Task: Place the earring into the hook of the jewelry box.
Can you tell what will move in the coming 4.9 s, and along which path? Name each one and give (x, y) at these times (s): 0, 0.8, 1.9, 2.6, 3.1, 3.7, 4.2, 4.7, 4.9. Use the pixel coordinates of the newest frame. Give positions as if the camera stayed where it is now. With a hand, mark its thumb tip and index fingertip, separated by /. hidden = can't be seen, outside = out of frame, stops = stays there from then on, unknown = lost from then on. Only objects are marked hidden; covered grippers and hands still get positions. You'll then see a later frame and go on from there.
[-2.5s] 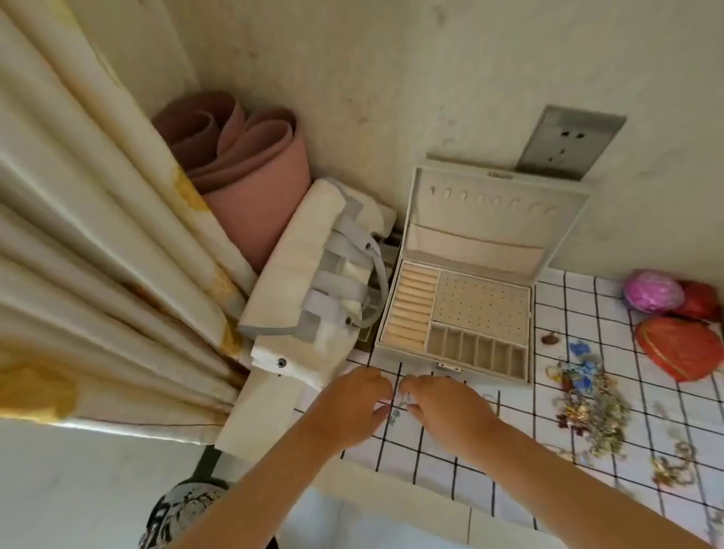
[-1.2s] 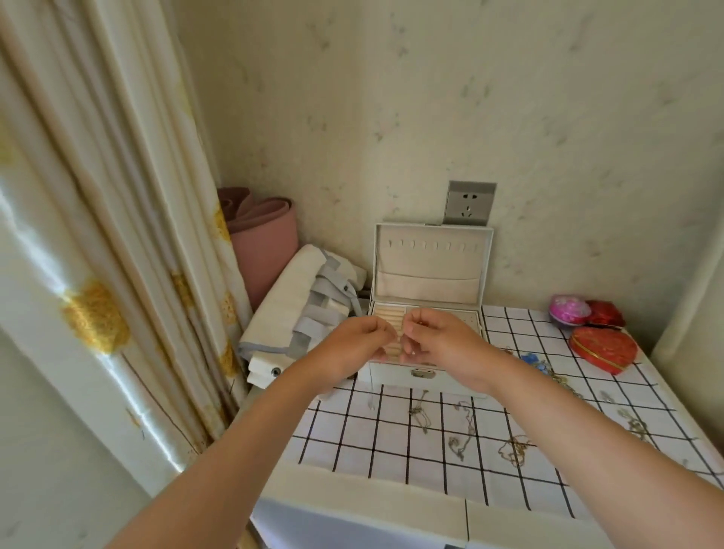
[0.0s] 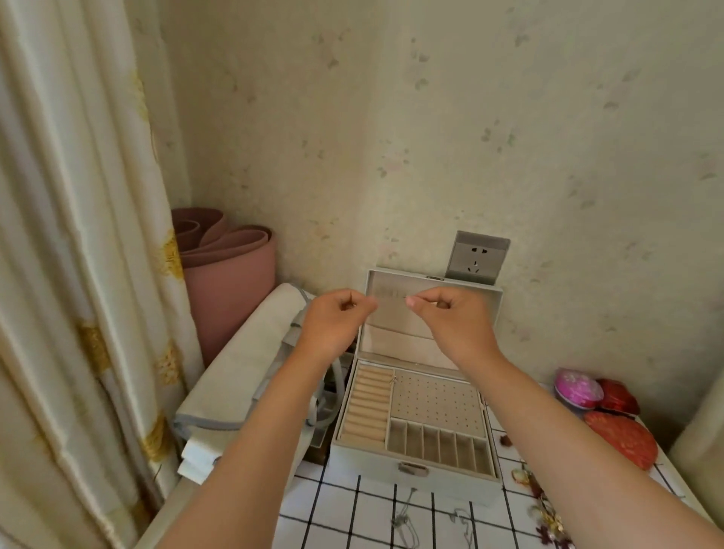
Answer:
thin silver necklace with small dark bead: (391, 311) (377, 297) (384, 304) stops
left hand: (374, 298)/(376, 310) (366, 300)/(357, 320) (387, 326)/(393, 313) (390, 327)/(393, 324) (379, 355)/(389, 333) (372, 343)/(384, 330) (370, 335)/(363, 299) stops
right hand: (407, 296)/(408, 299) (390, 289)/(394, 302) (394, 311)/(386, 318) (392, 332)/(384, 341) (410, 299)/(403, 309) (390, 337)/(383, 339) (374, 340)/(365, 339) (380, 339)/(378, 326) (385, 339)/(378, 327)

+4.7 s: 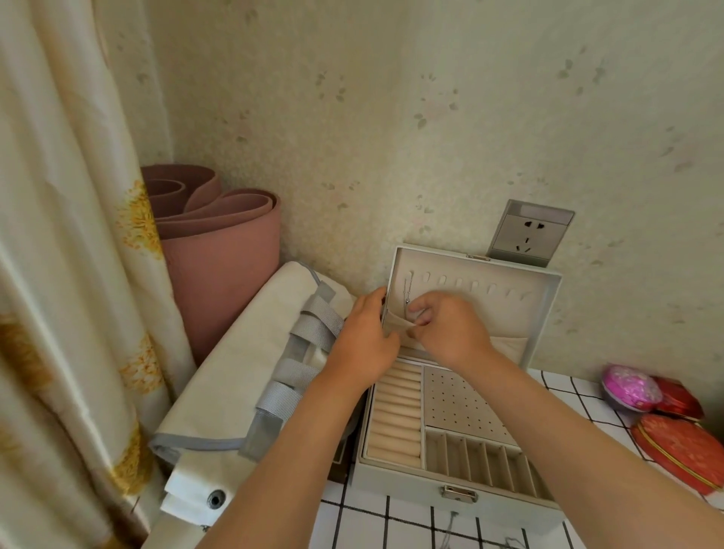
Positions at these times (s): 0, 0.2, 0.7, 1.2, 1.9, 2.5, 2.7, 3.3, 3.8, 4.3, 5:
thin silver pendant necklace: (448, 533) (448, 533) (448, 533) (448, 533) outside (454, 498) (450, 487) (450, 509) (440, 534) (431, 520) (415, 484)
left hand: (393, 327)/(390, 282) (396, 328)/(390, 282) (411, 392)/(410, 364) outside outside (475, 529)/(475, 521) (479, 523)/(474, 510) (436, 510)/(443, 532) (433, 524)/(431, 537) (442, 523)/(445, 544) (400, 526)/(405, 502)
right hand: (407, 331)/(405, 316) (413, 332)/(404, 317) (438, 396)/(432, 389) outside outside (479, 502)/(478, 531) (475, 502)/(470, 530) (463, 522)/(448, 519) outside (450, 497)/outside (476, 492)/(472, 529)

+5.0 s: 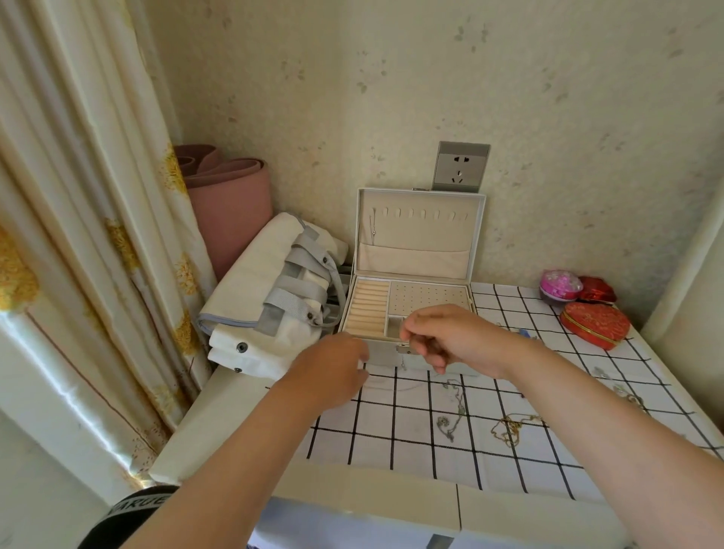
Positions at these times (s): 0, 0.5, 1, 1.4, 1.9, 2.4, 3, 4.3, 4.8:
thin silver pendant necklace: (385, 355) (393, 347) (393, 257) (387, 222) (384, 216) (383, 228) (383, 233) (383, 223) (386, 224)
left hand: (365, 362)/(370, 353) (408, 322)/(419, 325) (386, 238)/(394, 249) (376, 207)/(377, 217) (374, 203)/(370, 220) (374, 227)/(380, 229) (371, 235)/(379, 227) (375, 266)/(381, 252) (372, 267)/(379, 255)
right hand: (405, 323)/(401, 342) (410, 315)/(411, 339) (429, 238)/(420, 250) (397, 200)/(395, 200) (394, 199)/(398, 207) (383, 235)/(379, 246) (380, 242)/(375, 253) (397, 217)/(394, 227) (390, 231)/(385, 238)

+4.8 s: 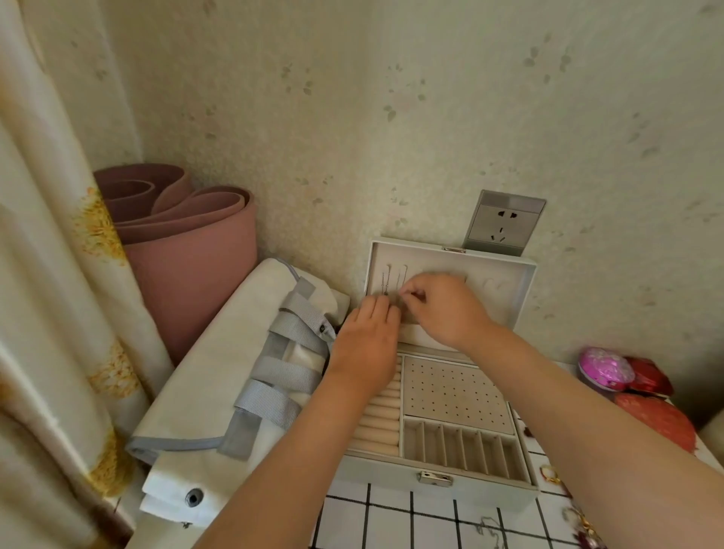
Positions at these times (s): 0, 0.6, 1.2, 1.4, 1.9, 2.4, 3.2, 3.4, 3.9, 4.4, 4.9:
silver necklace with round pendant: (490, 532) (490, 532) (490, 532) (490, 532) (490, 532) outside (466, 499) (459, 500) (448, 513) (395, 485) (396, 520)
left hand: (383, 343)/(392, 325) (383, 339)/(392, 315) (405, 338)/(415, 307) (434, 351)/(436, 330) outside outside (466, 493)/(454, 481) (463, 509)/(447, 493) (414, 524)/(405, 513) (334, 532)/(335, 531) (389, 491)/(409, 468)
right hand: (408, 296)/(401, 303) (407, 325)/(405, 323) (429, 332)/(418, 315) (450, 367)/(440, 352) outside outside (486, 525)/(477, 528) (481, 522)/(472, 528) (500, 503)/outside (506, 478)/(497, 509) (466, 489)/(461, 530)

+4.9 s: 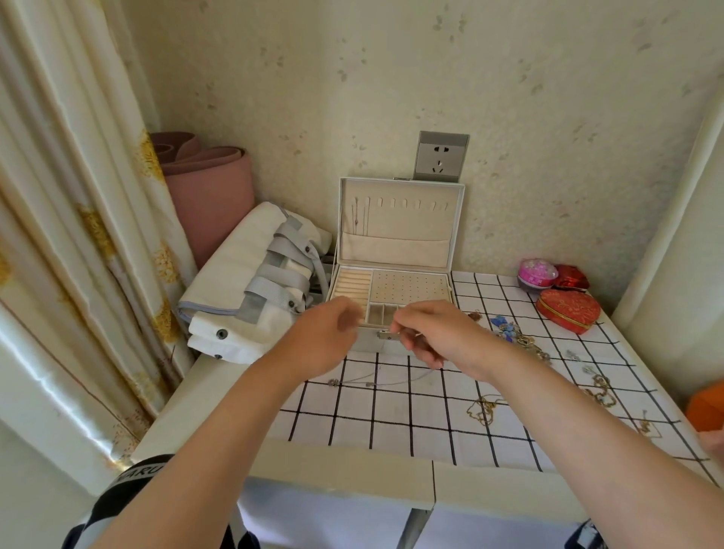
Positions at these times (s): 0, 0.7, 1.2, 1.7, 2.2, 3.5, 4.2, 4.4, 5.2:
silver necklace with round pendant: (368, 376) (368, 347) (382, 239) (383, 211) (381, 212) (384, 230) (382, 220) (378, 211) (378, 215)
left hand: (350, 326)/(364, 313) (356, 274)/(360, 286) (360, 199)/(368, 208) (359, 200)/(360, 217) (357, 209)/(356, 226) (382, 237)/(380, 242) (365, 239)/(379, 231) (368, 243)/(370, 237) (375, 244)/(375, 230)
right hand: (396, 314)/(393, 335) (395, 281)/(394, 298) (405, 195)/(392, 203) (390, 192)/(389, 195) (388, 210)/(387, 212) (388, 230)/(386, 241) (384, 214)/(381, 220) (386, 196)/(383, 202) (385, 245)/(379, 234)

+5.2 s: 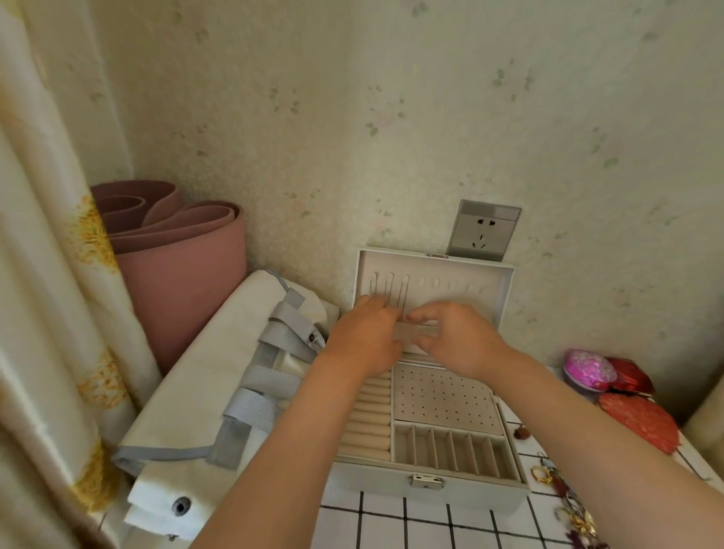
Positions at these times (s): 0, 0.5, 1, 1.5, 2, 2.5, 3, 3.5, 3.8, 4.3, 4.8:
thin gold pendant necklace: outside outside outside outside outside outside outside outside outside outside (427, 352)
left hand: (401, 336)/(399, 314) (489, 454)/(495, 446) outside outside (579, 543)/(570, 537) (555, 535)/(554, 508) (460, 535)/(478, 526) outside (463, 523)/(490, 522) (388, 402)/(394, 433) (390, 298)/(393, 315)
right hand: (414, 338)/(404, 320) (515, 458)/(506, 448) outside outside (574, 512)/(581, 541) (565, 490)/(569, 517) (545, 509)/(542, 541) (503, 521)/outside (464, 493)/(484, 543) (446, 452)/(460, 497) (456, 290)/(441, 305)

